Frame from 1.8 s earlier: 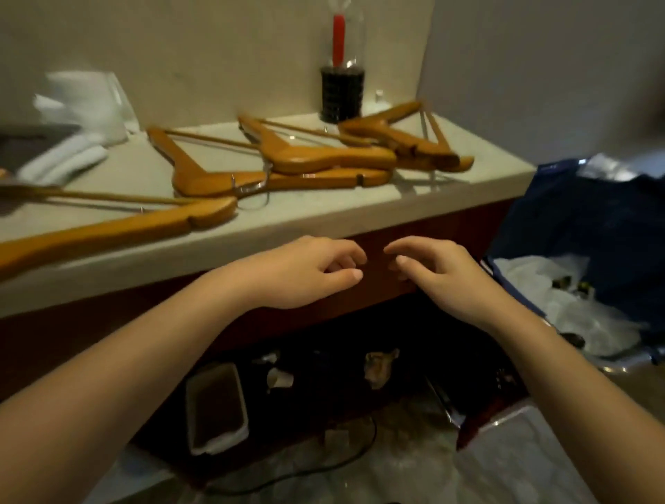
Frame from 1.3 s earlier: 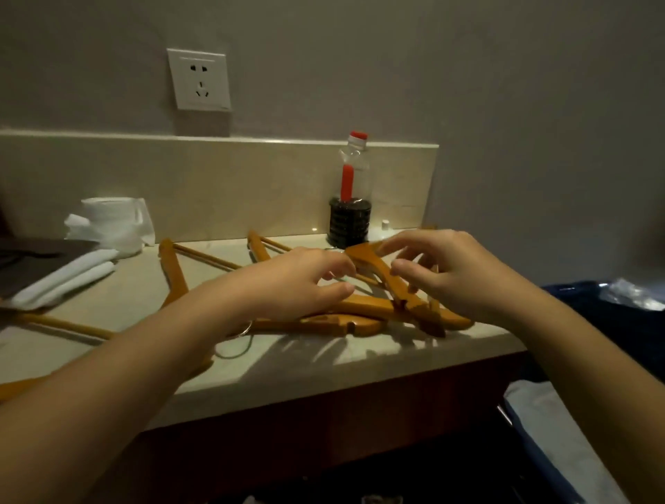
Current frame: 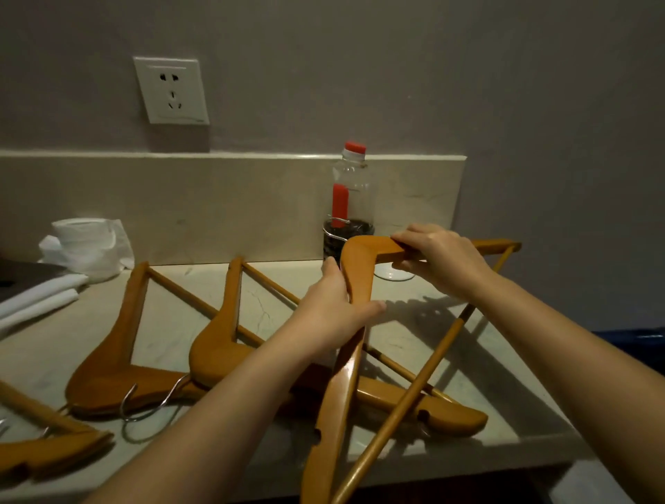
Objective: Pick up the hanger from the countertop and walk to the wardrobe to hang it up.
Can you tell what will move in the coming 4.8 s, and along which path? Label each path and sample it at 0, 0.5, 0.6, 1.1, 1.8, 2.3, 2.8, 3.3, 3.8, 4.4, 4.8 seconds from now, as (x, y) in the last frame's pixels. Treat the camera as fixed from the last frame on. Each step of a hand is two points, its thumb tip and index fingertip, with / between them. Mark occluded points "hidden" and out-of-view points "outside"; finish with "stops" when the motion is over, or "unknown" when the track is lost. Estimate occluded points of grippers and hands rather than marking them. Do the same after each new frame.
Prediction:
wooden hanger: (361, 281) (203, 267) (108, 279) outside outside hidden hidden hidden hidden hidden hidden
wooden hanger: (234, 358) (234, 358) (234, 358) (250, 374) (289, 312) hidden hidden hidden hidden outside outside
left hand: (391, 299)/(345, 248) (197, 333)/(214, 297) (87, 355)/(112, 322) outside outside unknown
right hand: (396, 260)/(386, 240) (277, 240)/(269, 174) (220, 267)/(210, 179) (206, 401)/(220, 351) (251, 304)/(257, 275) unknown

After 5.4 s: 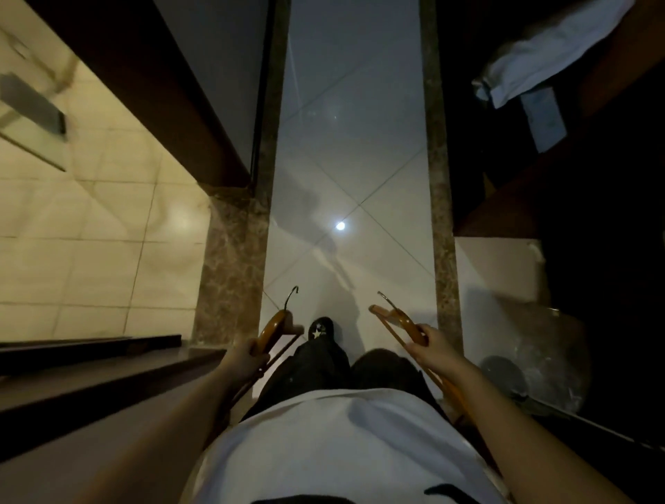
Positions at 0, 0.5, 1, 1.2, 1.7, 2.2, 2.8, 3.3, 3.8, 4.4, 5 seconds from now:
wooden hanger: (271, 331) (334, 180) (320, 72) (315, 40) outside outside outside outside outside hidden hidden
wooden hanger: (409, 327) (457, 213) (434, 50) (431, 15) (471, 30) outside outside outside hidden hidden hidden
left hand: (266, 354)/(268, 348) (325, 196)/(327, 195) (316, 87)/(318, 89) (311, 50)/(312, 55) outside outside outside outside outside unknown
right hand: (406, 345)/(405, 332) (451, 220)/(451, 225) (436, 54)/(432, 54) (432, 17)/(428, 21) (466, 29)/(470, 40) outside outside outside unknown

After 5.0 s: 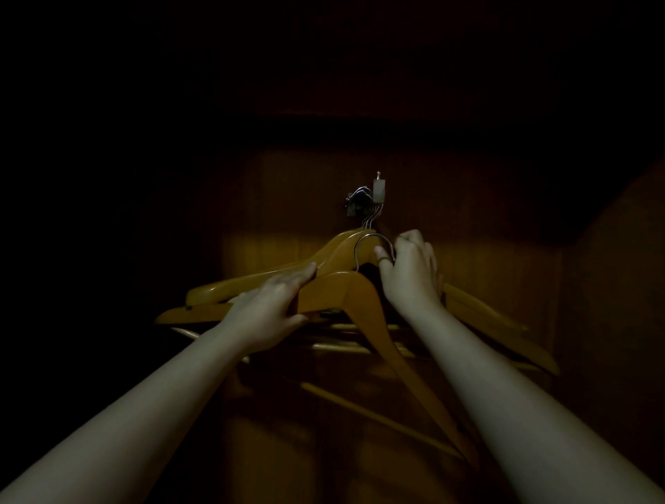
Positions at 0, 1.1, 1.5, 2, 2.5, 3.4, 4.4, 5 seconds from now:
wooden hanger: (343, 294) outside outside outside outside outside (416, 239) (377, 234)
left hand: (312, 313)/(316, 255) outside outside outside outside outside (371, 252)/(369, 209) (345, 249)/(338, 223)
right hand: (379, 246)/(387, 253) outside outside outside outside outside (448, 281)/(457, 210) (409, 268)/(413, 205)

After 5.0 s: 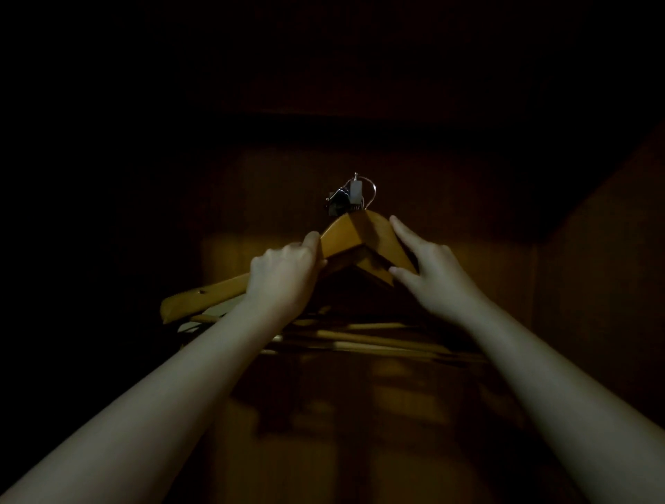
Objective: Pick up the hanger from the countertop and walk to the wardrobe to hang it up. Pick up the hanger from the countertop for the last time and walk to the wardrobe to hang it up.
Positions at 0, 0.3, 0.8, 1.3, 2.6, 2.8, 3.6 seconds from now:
wooden hanger: (355, 236) (343, 249) (337, 255) hidden hidden hidden hidden
left hand: (324, 251)/(317, 224) (312, 269)/(303, 248) (343, 378)/(342, 322) outside unknown
right hand: (388, 269)/(391, 206) (375, 282)/(382, 223) (389, 366)/(390, 321) outside unknown

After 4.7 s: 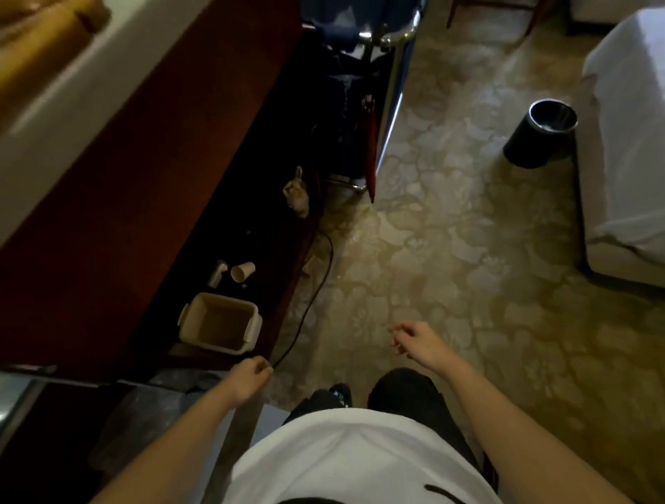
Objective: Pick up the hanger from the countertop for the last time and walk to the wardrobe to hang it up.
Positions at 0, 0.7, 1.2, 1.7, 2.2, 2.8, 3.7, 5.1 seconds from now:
wooden hanger: (42, 52) (42, 52) (42, 52) (42, 52) (42, 52) (42, 52) (42, 52) (12, 162)
left hand: (268, 370)/(268, 374) (378, 187)/(369, 192) outside outside outside outside outside outside
right hand: (399, 335)/(389, 335) (398, 161)/(389, 171) outside outside outside outside outside outside

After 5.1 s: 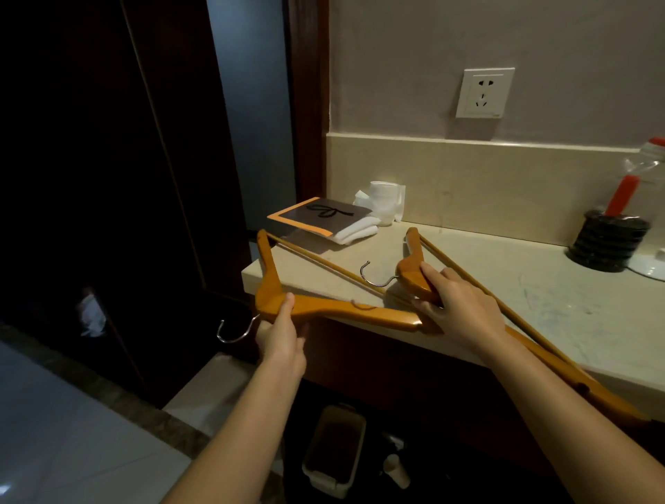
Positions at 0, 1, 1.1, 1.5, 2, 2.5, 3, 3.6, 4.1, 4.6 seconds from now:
wooden hanger: (426, 283) (410, 352) (375, 393) outside outside outside outside outside (22, 390) outside
wooden hanger: (296, 306) (157, 477) outside outside outside outside outside outside outside outside
left hand: (293, 295)/(284, 300) outside/(205, 480) outside outside outside outside outside outside outside outside
right hand: (411, 293)/(418, 251) (407, 384)/(412, 399) (378, 431)/(389, 454) outside outside outside outside outside (27, 401)/(37, 403) outside

